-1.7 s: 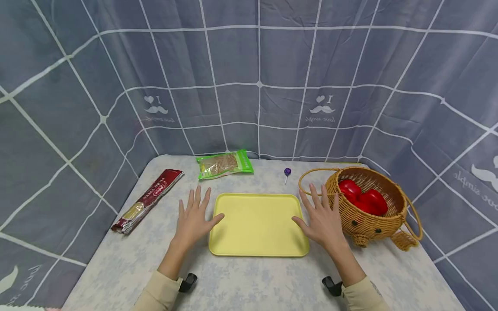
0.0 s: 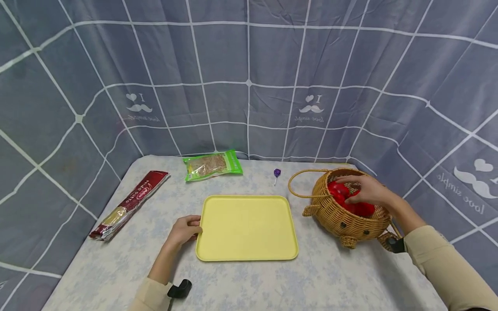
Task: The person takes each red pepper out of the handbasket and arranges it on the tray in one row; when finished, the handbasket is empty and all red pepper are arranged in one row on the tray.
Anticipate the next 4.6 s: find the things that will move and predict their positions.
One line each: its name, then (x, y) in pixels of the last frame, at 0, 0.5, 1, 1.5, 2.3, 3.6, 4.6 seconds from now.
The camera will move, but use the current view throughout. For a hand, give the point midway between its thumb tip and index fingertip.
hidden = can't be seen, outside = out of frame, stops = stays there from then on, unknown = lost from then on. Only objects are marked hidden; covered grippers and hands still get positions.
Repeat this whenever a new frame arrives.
red bell pepper: hidden (339, 198) (340, 197) (340, 193) (346, 179) (297, 172) (250, 174)
right hand: (338, 193) (334, 197) (335, 196) (340, 191) (352, 176) (301, 169) (254, 169)

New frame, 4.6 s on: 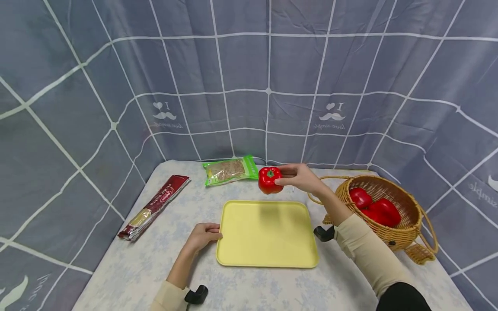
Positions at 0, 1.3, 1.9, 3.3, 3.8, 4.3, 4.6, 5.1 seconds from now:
red bell pepper: (270, 180) (234, 201) stops
right hand: (274, 175) (236, 196) (235, 198) (264, 189) (307, 183) (347, 179) (368, 193) (380, 205)

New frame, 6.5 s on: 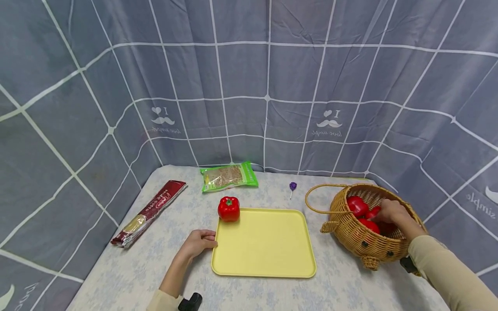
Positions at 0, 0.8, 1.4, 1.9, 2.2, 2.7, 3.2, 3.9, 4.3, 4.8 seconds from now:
red bell pepper: (381, 217) (383, 211) (382, 200) (362, 186) (344, 181) (319, 173) (300, 175) (278, 185) (264, 196) (257, 206)
right hand: (376, 219) (379, 213) (378, 198) (360, 183) (343, 180) (319, 171) (300, 173) (278, 183) (264, 194) (257, 204)

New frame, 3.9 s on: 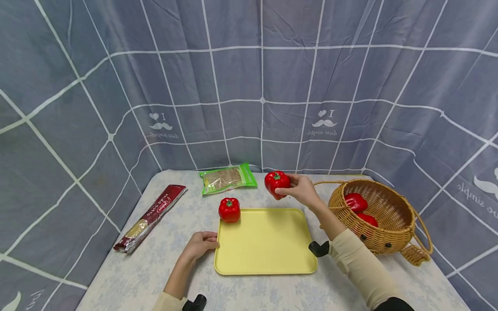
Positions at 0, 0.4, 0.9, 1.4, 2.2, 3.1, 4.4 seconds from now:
red bell pepper: (277, 184) (264, 195) (257, 206) (253, 208) stops
right hand: (277, 182) (264, 194) (257, 204) (253, 206) (253, 207) (255, 203) (322, 172)

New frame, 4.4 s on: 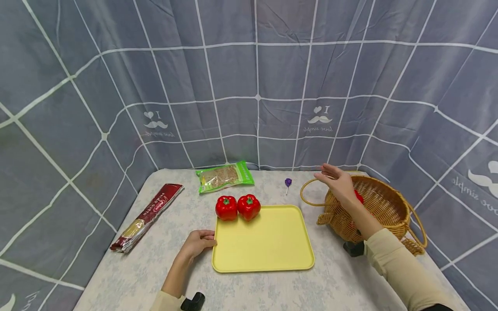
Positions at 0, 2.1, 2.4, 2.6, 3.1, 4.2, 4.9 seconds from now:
red bell pepper: (356, 198) (349, 199) (349, 200) (348, 200) (351, 196) (357, 187) (353, 181)
right hand: (318, 169) (351, 197) (347, 198) (348, 197) (351, 194) (358, 182) (352, 173)

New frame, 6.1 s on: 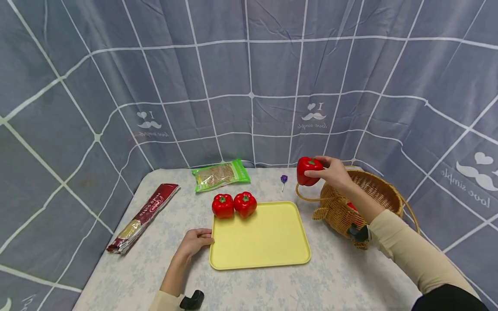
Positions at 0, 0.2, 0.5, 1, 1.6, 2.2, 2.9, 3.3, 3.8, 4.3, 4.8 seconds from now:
red bell pepper: (309, 171) (300, 174) (292, 178) (281, 188) (271, 199) (267, 202) stops
right hand: (309, 165) (299, 168) (292, 173) (279, 183) (268, 196) (265, 198) (264, 200) (269, 193) (302, 180) (336, 181) (345, 196)

